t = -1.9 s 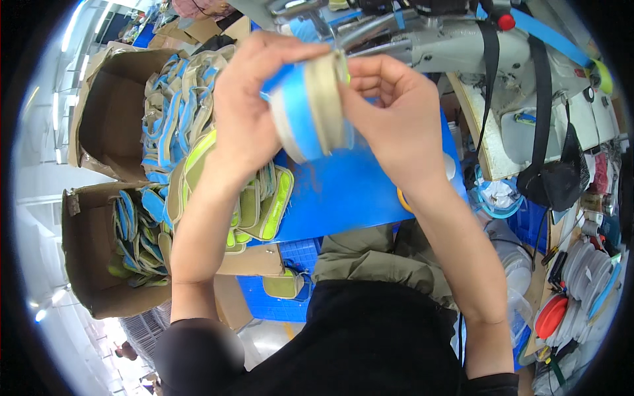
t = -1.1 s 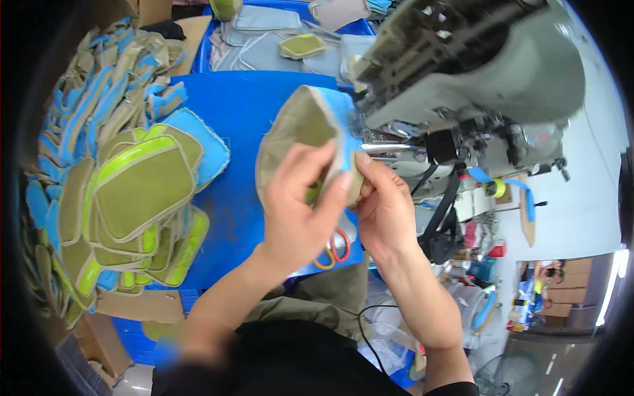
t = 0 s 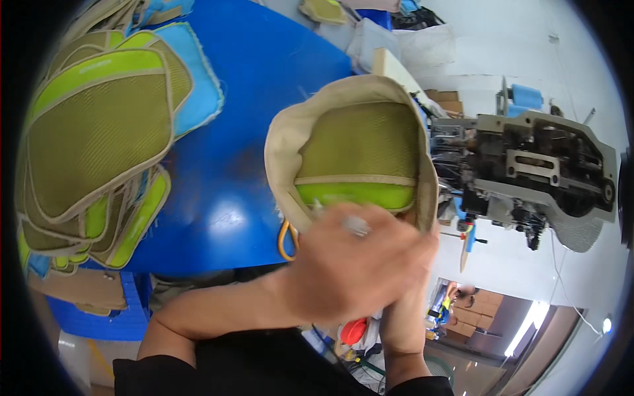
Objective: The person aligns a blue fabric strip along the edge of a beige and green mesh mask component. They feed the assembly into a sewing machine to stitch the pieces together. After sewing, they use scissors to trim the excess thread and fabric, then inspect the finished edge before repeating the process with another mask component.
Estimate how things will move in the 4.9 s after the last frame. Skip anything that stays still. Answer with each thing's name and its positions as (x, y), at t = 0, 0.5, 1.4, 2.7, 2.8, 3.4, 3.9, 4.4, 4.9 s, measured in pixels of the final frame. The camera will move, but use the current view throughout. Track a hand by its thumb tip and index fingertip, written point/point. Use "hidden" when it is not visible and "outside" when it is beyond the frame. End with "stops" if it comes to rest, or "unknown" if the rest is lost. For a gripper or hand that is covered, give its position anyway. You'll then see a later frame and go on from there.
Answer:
blue and beige pouch with green mesh panel: (354, 155) (341, 154) (325, 158) (366, 190) (367, 189) (363, 190) (365, 195) (365, 180) (363, 159)
left hand: (406, 269)/(421, 244) (275, 144)/(288, 137) (230, 188)/(239, 127) (379, 202)/(403, 175) (379, 200)/(400, 173) (362, 203)/(391, 195) (369, 189)/(397, 181) (389, 163)/(379, 150) (376, 177)/(380, 148)
right hand: (424, 192)/(409, 184) (425, 186)/(408, 167) (422, 188)/(399, 167) (371, 192)/(364, 170) (364, 186)/(368, 169) (355, 186)/(365, 182) (363, 182)/(373, 169) (360, 183)/(379, 180) (348, 180)/(369, 178)

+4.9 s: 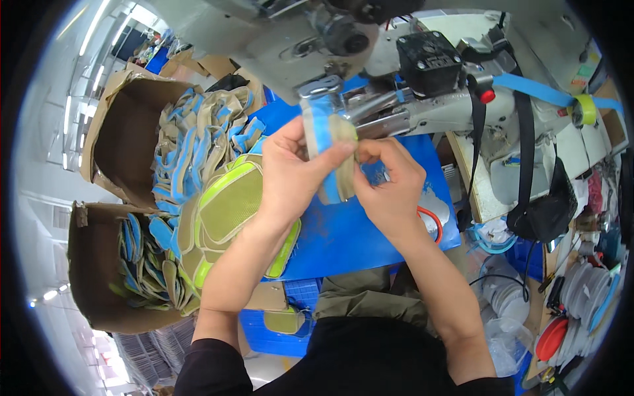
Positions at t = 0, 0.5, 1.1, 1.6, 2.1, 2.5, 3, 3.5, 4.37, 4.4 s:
blue and beige pouch with green mesh panel: (329, 144) (337, 151) (341, 163) (343, 174) (341, 176) (334, 171) (343, 191) (354, 194) (343, 187) (342, 188)
left hand: (351, 147)/(341, 125) (357, 151)/(344, 123) (356, 135)/(336, 108) (347, 146)/(333, 111) (350, 131)/(332, 99) (350, 186)/(353, 166) (332, 206)/(330, 190) (357, 210)/(343, 156) (349, 206)/(336, 163) (350, 206)/(336, 163)
right hand: (354, 162)/(359, 150) (361, 165)/(365, 155) (359, 168)/(360, 144) (356, 163)/(350, 138) (361, 169)/(354, 145) (367, 207)/(364, 178) (391, 200)/(379, 180) (391, 197)/(374, 177) (391, 191)/(371, 194) (392, 190)/(371, 195)

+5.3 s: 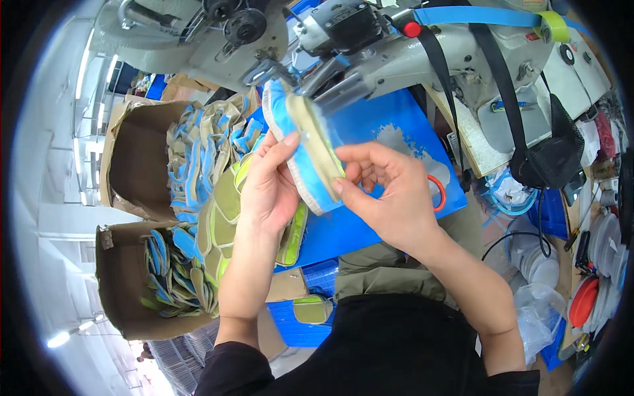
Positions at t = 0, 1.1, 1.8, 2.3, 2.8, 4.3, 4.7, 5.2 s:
blue and beige pouch with green mesh panel: (307, 147) (315, 141) (311, 129) (311, 128) (309, 126) (296, 118) (301, 123) (295, 113)
left hand: (290, 137)/(296, 117) (316, 116)/(322, 115) (321, 110)/(316, 101) (320, 102)/(309, 89) (322, 117)/(308, 97) (307, 124)/(305, 105) (319, 120)/(312, 103) (307, 122)/(306, 107)
right hand: (338, 185)/(338, 158) (344, 163)/(339, 148) (344, 150)/(336, 134) (340, 141)/(330, 124) (337, 147)/(330, 128) (326, 134)/(326, 119) (332, 135)/(330, 121) (327, 133)/(325, 114)

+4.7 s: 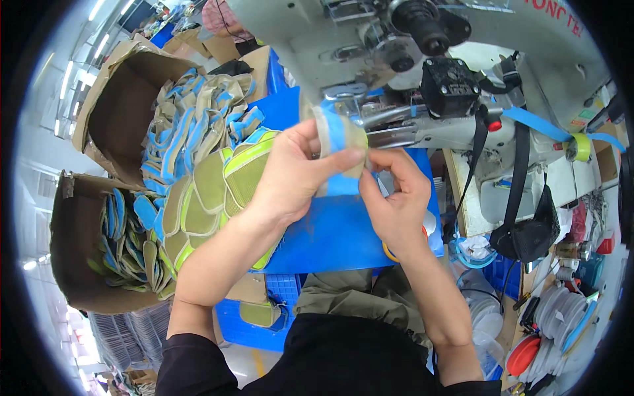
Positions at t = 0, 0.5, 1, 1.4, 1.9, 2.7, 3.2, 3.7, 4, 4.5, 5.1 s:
left hand: (359, 153)/(355, 131) (347, 150)/(347, 132) (358, 148)/(354, 132) (357, 133)/(351, 114) (327, 129)/(336, 122) (350, 144)/(347, 124) (356, 142)/(351, 125) (358, 129)/(347, 111) (360, 131)/(350, 111) (362, 130)/(351, 108) (356, 131)/(345, 108)
right hand: (362, 169)/(366, 156) (355, 164)/(362, 146) (358, 168)/(364, 149) (359, 164)/(360, 141) (353, 169)/(355, 152) (356, 176)/(355, 157) (359, 181)/(359, 163) (366, 173)/(365, 154) (365, 177)/(365, 155) (367, 177)/(367, 155) (366, 172)/(367, 149)

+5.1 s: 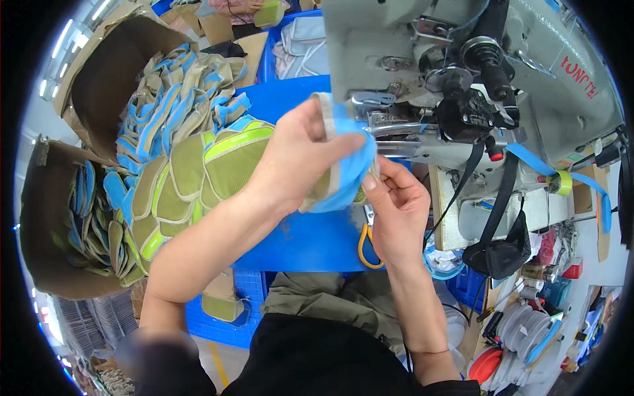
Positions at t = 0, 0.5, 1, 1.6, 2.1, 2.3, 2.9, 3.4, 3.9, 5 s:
blue and beige pouch with green mesh panel: (344, 156) (344, 155) (331, 169) (340, 160) (336, 150) (336, 154) (331, 153) (334, 149) (343, 158) (347, 179)
left hand: (363, 137)/(352, 111) (345, 148)/(343, 145) (330, 122)/(355, 125) (358, 158)/(355, 147) (351, 158)/(351, 143) (354, 158)/(354, 141) (351, 149)/(350, 132) (352, 154)/(346, 130) (360, 152)/(356, 126) (351, 162)/(345, 127)
right hand: (364, 180)/(367, 156) (357, 174)/(361, 153) (357, 176)/(365, 165) (353, 185)/(360, 174) (347, 176)/(362, 164) (351, 172)/(363, 161) (350, 166)/(361, 156) (352, 170)/(358, 158) (348, 174)/(359, 161) (357, 193)/(363, 172)

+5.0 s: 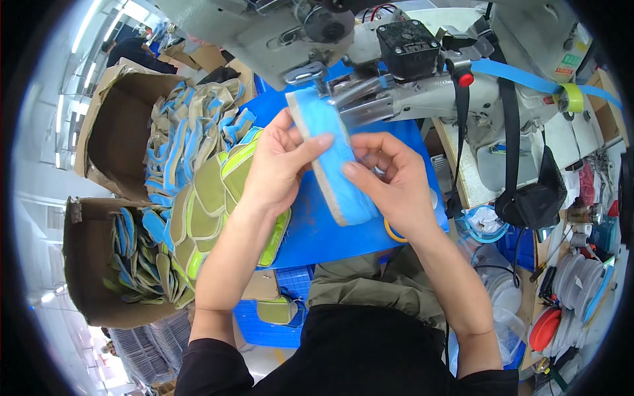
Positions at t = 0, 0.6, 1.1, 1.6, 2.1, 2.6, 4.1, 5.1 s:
blue and beige pouch with green mesh panel: (334, 156) (333, 161) (336, 151) (333, 152) (329, 156) (320, 128) (299, 183) (324, 235)
scissors with orange and red handles: (393, 226) (393, 226) (393, 226) (393, 226) (393, 226) (393, 226) (403, 196) (416, 195)
left hand: (330, 139)/(320, 110) (317, 113)/(313, 94) (329, 137)/(317, 110) (313, 131)/(320, 126) (319, 117)/(320, 112) (308, 92)/(314, 89) (306, 199)/(308, 204) (334, 332)/(336, 310)
right hand: (345, 167)/(350, 146) (341, 156)/(337, 133) (441, 94)/(424, 100) (341, 141)/(345, 130) (344, 150)/(337, 135) (347, 126)/(342, 118) (412, 228)/(412, 196) (412, 218)/(420, 192)

